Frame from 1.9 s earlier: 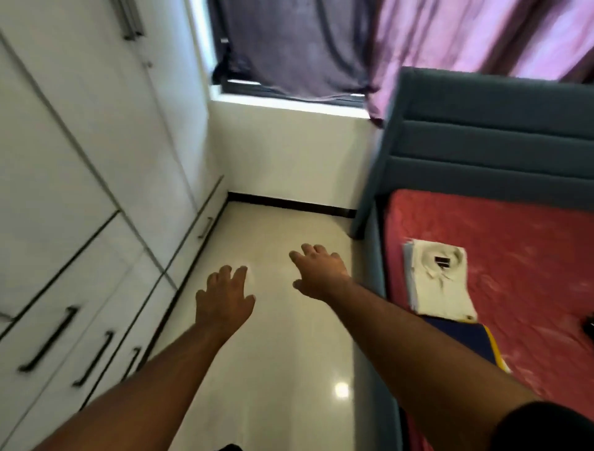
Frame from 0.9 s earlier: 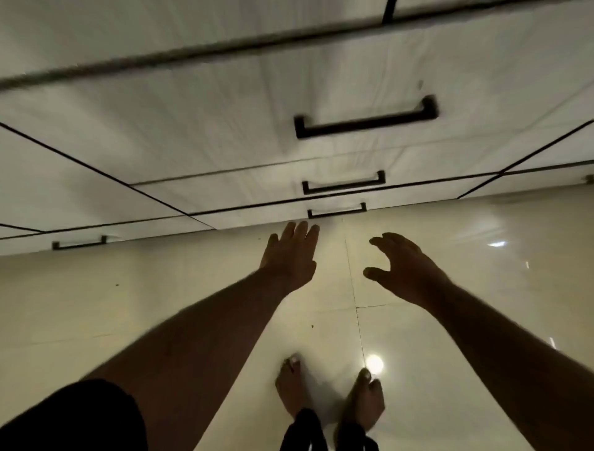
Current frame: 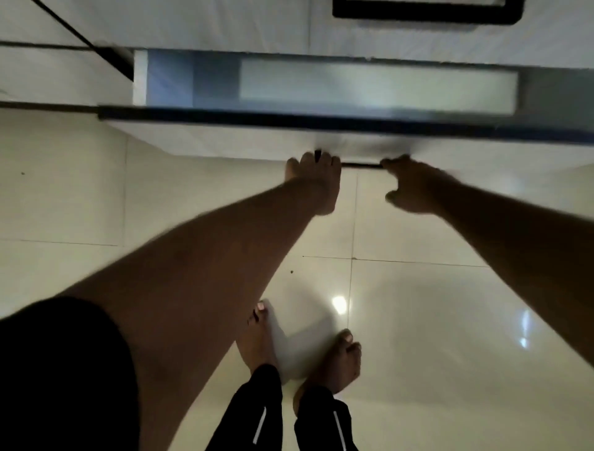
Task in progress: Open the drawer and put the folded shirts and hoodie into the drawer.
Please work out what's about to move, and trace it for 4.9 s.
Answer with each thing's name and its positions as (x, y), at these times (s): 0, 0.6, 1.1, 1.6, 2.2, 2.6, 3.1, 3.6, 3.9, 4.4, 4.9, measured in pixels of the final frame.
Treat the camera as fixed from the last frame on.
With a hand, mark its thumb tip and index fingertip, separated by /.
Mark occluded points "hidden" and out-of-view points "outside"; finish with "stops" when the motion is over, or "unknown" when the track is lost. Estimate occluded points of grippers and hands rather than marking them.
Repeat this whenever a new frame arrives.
light wood-grain drawer with black handle: (357, 112) (374, 160) (373, 220) (373, 265) (344, 255) stops
stack of folded shirts, beige on top: outside outside outside outside outside outside outside outside outside outside (434, 200)
left hand: (319, 194)/(329, 162) (293, 260)/(292, 218) (278, 364)/(289, 308) (315, 430)/(327, 379) outside outside outside outside outside outside (435, 149)/(434, 125)
right hand: (393, 194)/(384, 165) (381, 268)/(398, 228) (376, 365)/(387, 324) (389, 442)/(385, 410) outside outside outside outside outside outside (502, 258)/(503, 240)

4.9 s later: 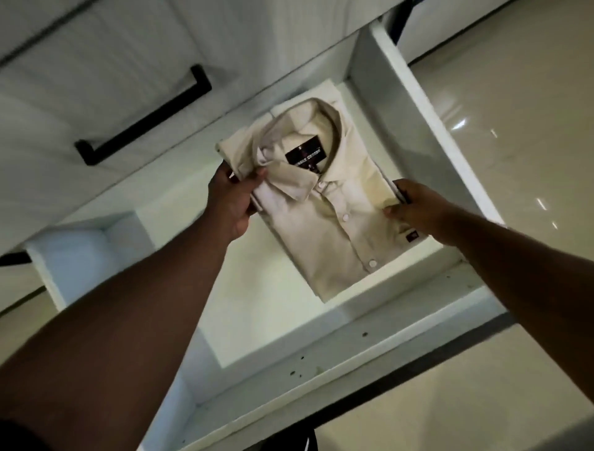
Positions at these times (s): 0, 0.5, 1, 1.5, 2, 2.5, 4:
stack of folded shirts, beige on top: (323, 193) (328, 203) (333, 201) stops
folded navy and yellow hoodie: hidden hidden hidden outside outside outside (190, 281)
left hand: (268, 174)/(255, 157) (280, 189)/(242, 173) outside outside outside outside (261, 420)/(260, 360)
right hand: (388, 213)/(382, 196) (397, 222)/(404, 206) outside unknown

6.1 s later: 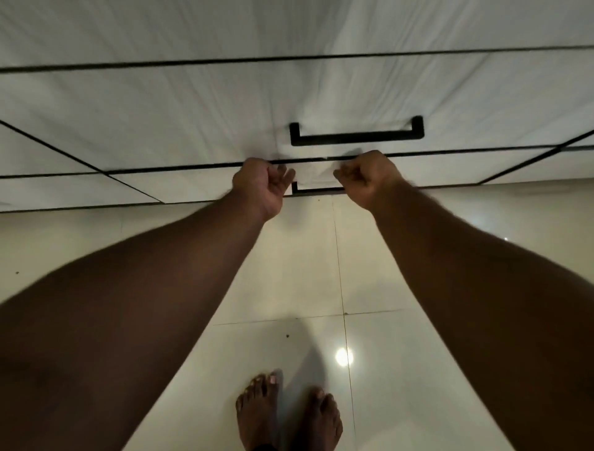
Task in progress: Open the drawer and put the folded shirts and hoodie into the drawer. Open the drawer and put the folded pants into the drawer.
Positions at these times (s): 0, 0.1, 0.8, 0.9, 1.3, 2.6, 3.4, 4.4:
light wood-grain drawer with black handle: (348, 110) (348, 110) (368, 166) (395, 183) (423, 300) hidden hidden hidden
left hand: (278, 175)/(279, 157) (276, 160)/(278, 155) (322, 276)/(330, 253) (336, 353)/(345, 322) outside/(277, 450) unknown
right hand: (343, 166)/(341, 156) (340, 166)/(339, 156) (387, 276)/(376, 236) (423, 304)/(408, 276) outside unknown

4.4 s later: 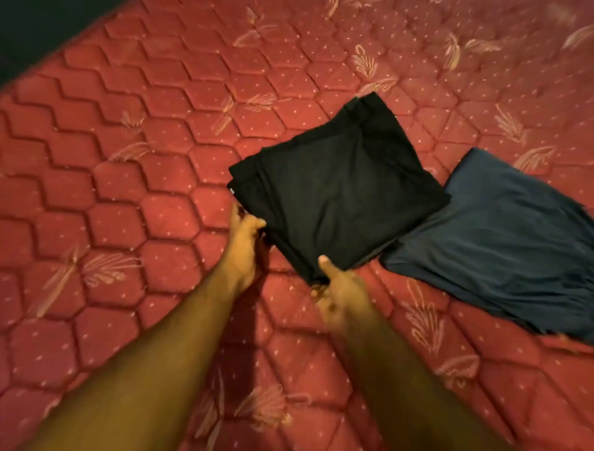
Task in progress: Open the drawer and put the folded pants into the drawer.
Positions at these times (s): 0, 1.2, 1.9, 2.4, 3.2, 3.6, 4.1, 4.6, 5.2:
folded black pants: (336, 191) outside hidden hidden outside outside stops
left hand: (269, 220)/(260, 202) outside unknown
right hand: (314, 261)/(318, 263) outside/(273, 443) unknown

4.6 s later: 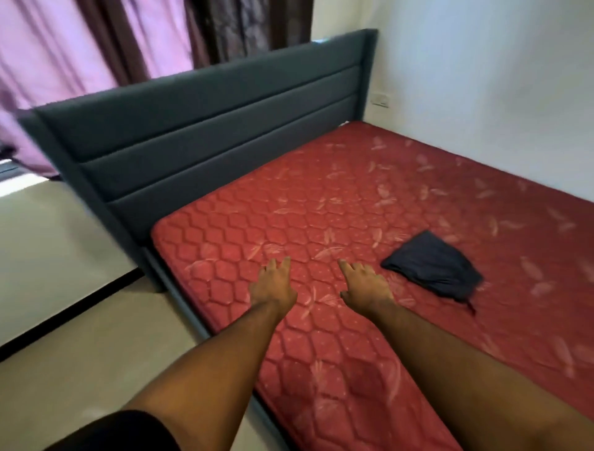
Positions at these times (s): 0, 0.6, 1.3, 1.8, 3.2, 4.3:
folded blue-grey pants with elastic waistband: (433, 266) (433, 266) (435, 263) (405, 281) outside outside
left hand: (294, 290)/(287, 257) (383, 270)/(381, 251) (401, 261)/(398, 260) (385, 271)/(383, 271) outside outside
right hand: (342, 291)/(342, 258) (424, 281)/(424, 265) (453, 274)/(469, 281) (427, 287)/(426, 287) outside outside

